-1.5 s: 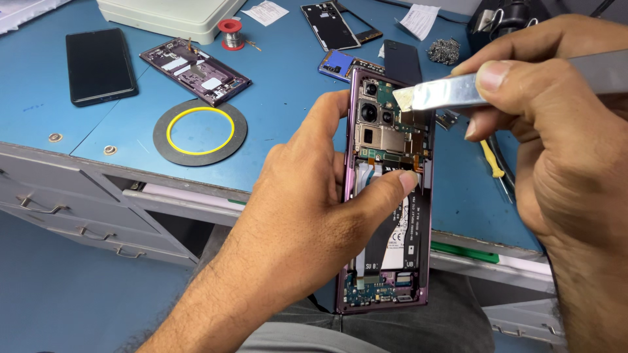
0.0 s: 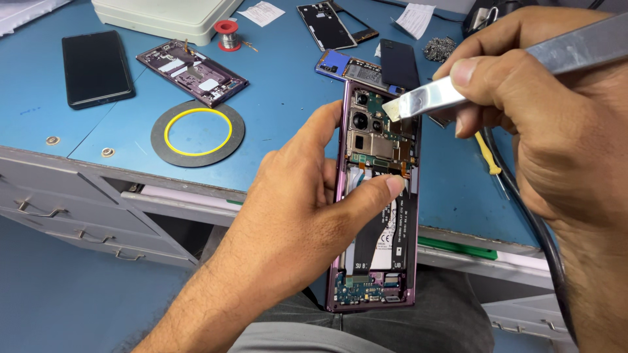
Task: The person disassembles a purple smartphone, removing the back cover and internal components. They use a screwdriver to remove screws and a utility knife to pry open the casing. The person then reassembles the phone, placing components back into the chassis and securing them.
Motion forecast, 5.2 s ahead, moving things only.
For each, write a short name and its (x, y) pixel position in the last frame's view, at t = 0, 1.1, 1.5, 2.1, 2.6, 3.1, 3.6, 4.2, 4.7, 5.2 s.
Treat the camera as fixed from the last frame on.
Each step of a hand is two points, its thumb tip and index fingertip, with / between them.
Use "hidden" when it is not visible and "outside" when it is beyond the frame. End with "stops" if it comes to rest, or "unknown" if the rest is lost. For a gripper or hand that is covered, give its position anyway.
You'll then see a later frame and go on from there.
opened purple smartphone: (376, 196) (380, 197) (379, 199) (379, 200) (378, 196) (378, 202) (368, 203) (367, 197) (310, 123) (314, 118)
silver metal tweezers: (508, 69) (515, 64) (512, 68) (507, 69) (505, 67) (529, 101) (454, 171) hidden hidden hidden
left hand: (395, 184)/(372, 137) (396, 185)/(377, 144) (394, 185)/(376, 140) (392, 185)/(377, 137) (390, 184)/(375, 137) (382, 179)/(376, 144) (374, 203)/(354, 148) (367, 190)/(352, 143) (334, 146)/(301, 103) (345, 154)/(303, 110)
right hand: (474, 67)/(453, 80) (466, 61)/(449, 74) (458, 66)/(447, 80) (450, 73)/(441, 82) (458, 69)/(445, 80) (471, 111)/(464, 96) (463, 144)/(446, 118) (414, 125)/(386, 137) (389, 164)/(366, 158) (379, 163)/(371, 156)

